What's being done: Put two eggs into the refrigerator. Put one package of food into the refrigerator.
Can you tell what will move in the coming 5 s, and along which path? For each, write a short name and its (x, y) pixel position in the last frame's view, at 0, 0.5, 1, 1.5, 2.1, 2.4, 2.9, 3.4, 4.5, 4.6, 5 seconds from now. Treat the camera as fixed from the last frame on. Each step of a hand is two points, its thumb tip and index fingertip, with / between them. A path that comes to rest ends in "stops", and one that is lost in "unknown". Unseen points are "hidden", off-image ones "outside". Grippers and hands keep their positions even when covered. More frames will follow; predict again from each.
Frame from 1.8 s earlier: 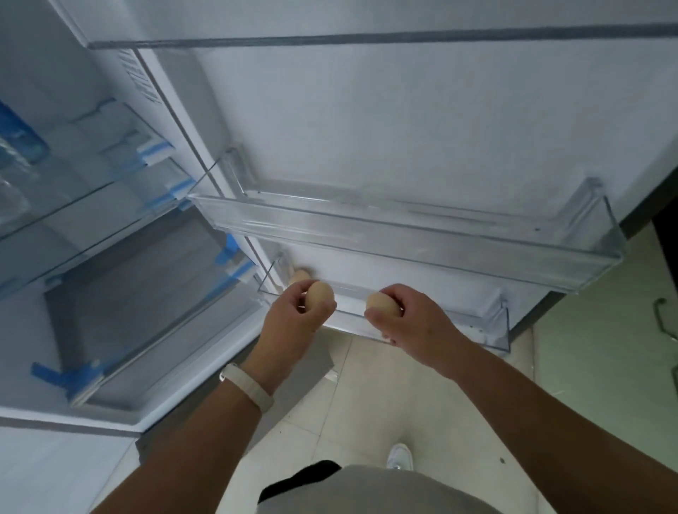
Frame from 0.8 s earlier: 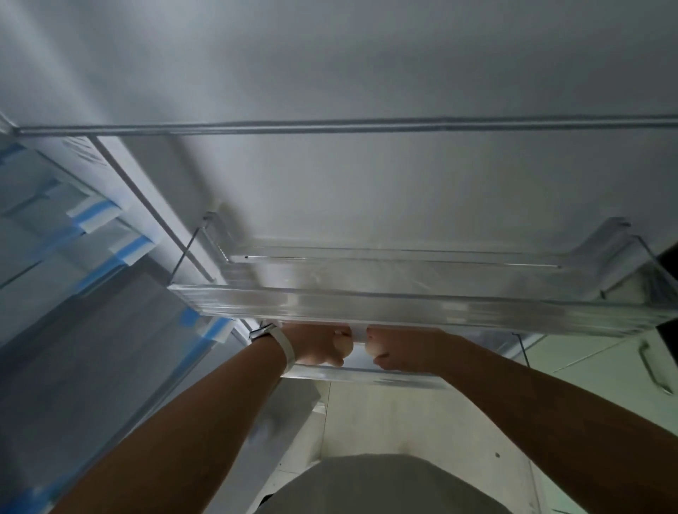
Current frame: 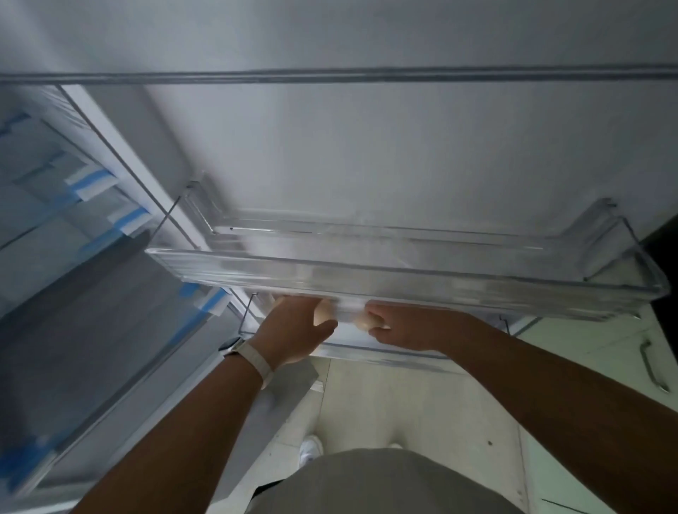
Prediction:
left hand: (334, 318)/(322, 301) (352, 350)/(354, 322) (369, 403)/(387, 366) outside unknown
right hand: (374, 329)/(380, 325) (377, 341)/(378, 317) (407, 438)/(434, 411) outside unknown

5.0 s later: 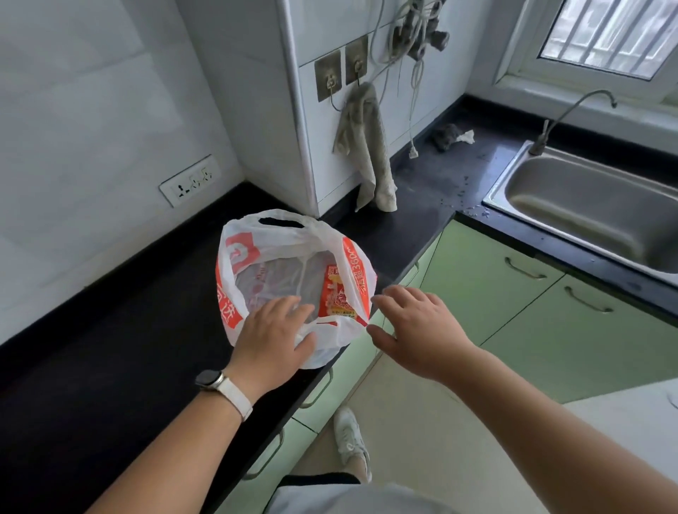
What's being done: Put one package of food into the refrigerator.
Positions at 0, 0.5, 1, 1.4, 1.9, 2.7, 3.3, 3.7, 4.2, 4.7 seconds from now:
red food packet: (336, 294) (336, 294) (336, 294) (343, 294) (329, 289) (286, 251) (273, 283) (230, 460) outside hidden
left hand: (313, 333)/(307, 314) (316, 290)/(313, 276) (333, 303)/(328, 298) (336, 290)/(332, 293) (326, 288)/(322, 285) (283, 256)/(277, 242) (279, 290)/(263, 279) (238, 463)/(206, 468) outside unknown
right hand: (367, 324)/(371, 300) (324, 290)/(326, 275) (343, 297)/(348, 288) (348, 301)/(352, 287) (339, 292)/(344, 286) (301, 252)/(297, 233) (294, 276)/(275, 254) (260, 439)/(217, 412) outside unknown

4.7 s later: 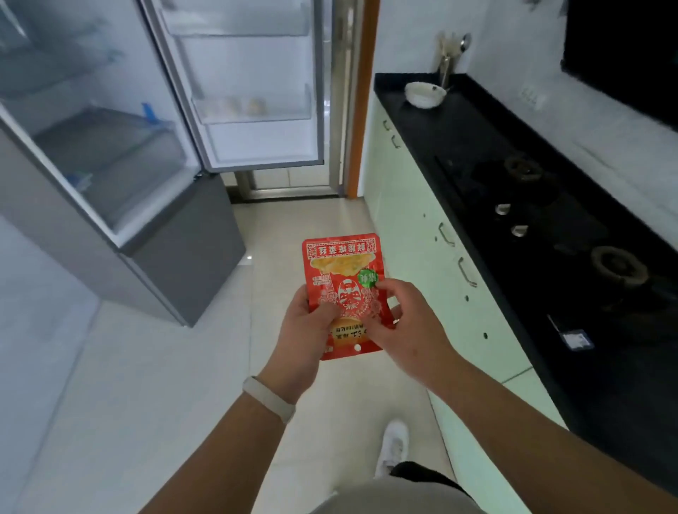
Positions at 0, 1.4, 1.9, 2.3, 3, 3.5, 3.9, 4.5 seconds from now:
red food packet: (347, 296) (241, 158) (177, 135) (156, 139) (116, 134) (114, 150) (112, 156) (106, 153)
left hand: (339, 305)/(338, 283) (237, 156)/(230, 152) (168, 131)/(164, 128) (145, 133)/(142, 133) (103, 125)/(96, 124) (107, 143)/(103, 148) (114, 157)/(104, 156) (111, 153)/(99, 151)
right hand: (360, 314)/(375, 280) (253, 155)/(254, 138) (184, 132)/(187, 116) (162, 133)/(163, 121) (123, 126)/(120, 121) (125, 142)/(119, 136) (129, 151)/(120, 143) (119, 148)/(112, 142)

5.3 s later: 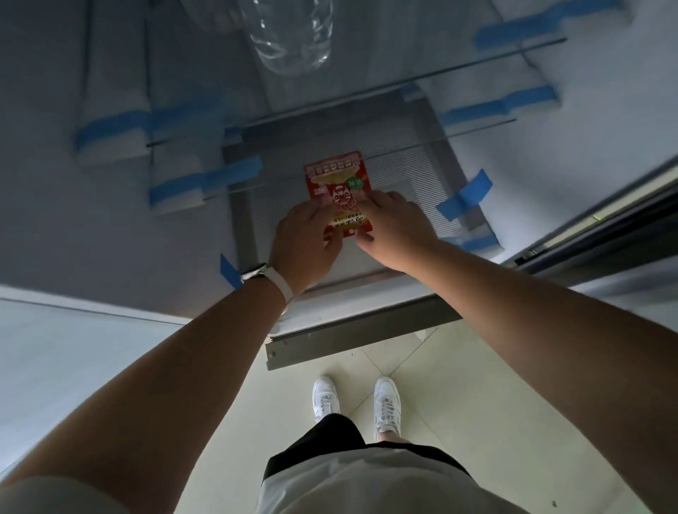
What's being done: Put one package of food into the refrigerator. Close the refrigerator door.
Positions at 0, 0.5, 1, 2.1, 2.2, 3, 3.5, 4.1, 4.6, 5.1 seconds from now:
grey refrigerator door: (641, 291) (641, 291) (641, 291) (641, 291) (641, 291) outside outside outside outside outside
left hand: (337, 233)/(331, 211) (349, 296)/(334, 249) (436, 465)/(436, 377) unknown
right hand: (361, 231)/(365, 208) (389, 276)/(391, 230) (521, 489)/(524, 381) unknown

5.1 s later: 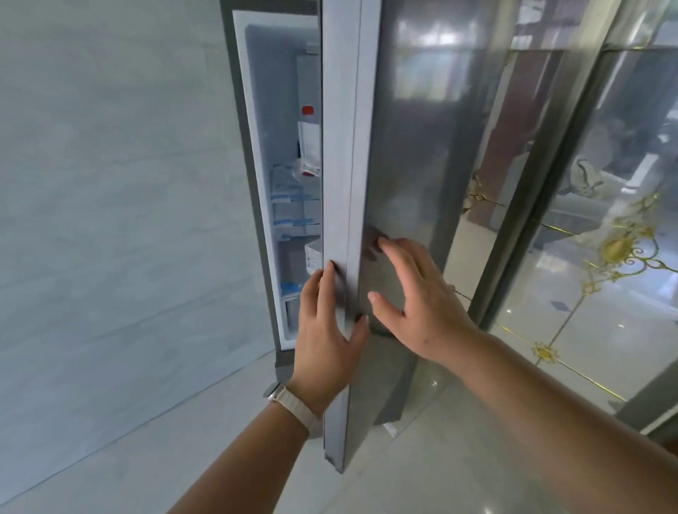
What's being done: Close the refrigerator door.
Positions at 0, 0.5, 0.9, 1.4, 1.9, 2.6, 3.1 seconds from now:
grey refrigerator door: (397, 201) (371, 183) (348, 178) (347, 170) (359, 155) (366, 175) (366, 175)
left hand: (365, 316)/(328, 260) (312, 268)/(276, 228) (290, 249)/(252, 217) (277, 229)/(245, 197) (270, 206)/(246, 177) (262, 219)/(245, 187) (268, 256)/(267, 230)
right hand: (371, 291)/(381, 241) (328, 245)/(328, 211) (319, 223)/(308, 202) (308, 209)/(298, 191) (298, 198)/(288, 180) (298, 213)/(297, 194) (320, 243)/(327, 231)

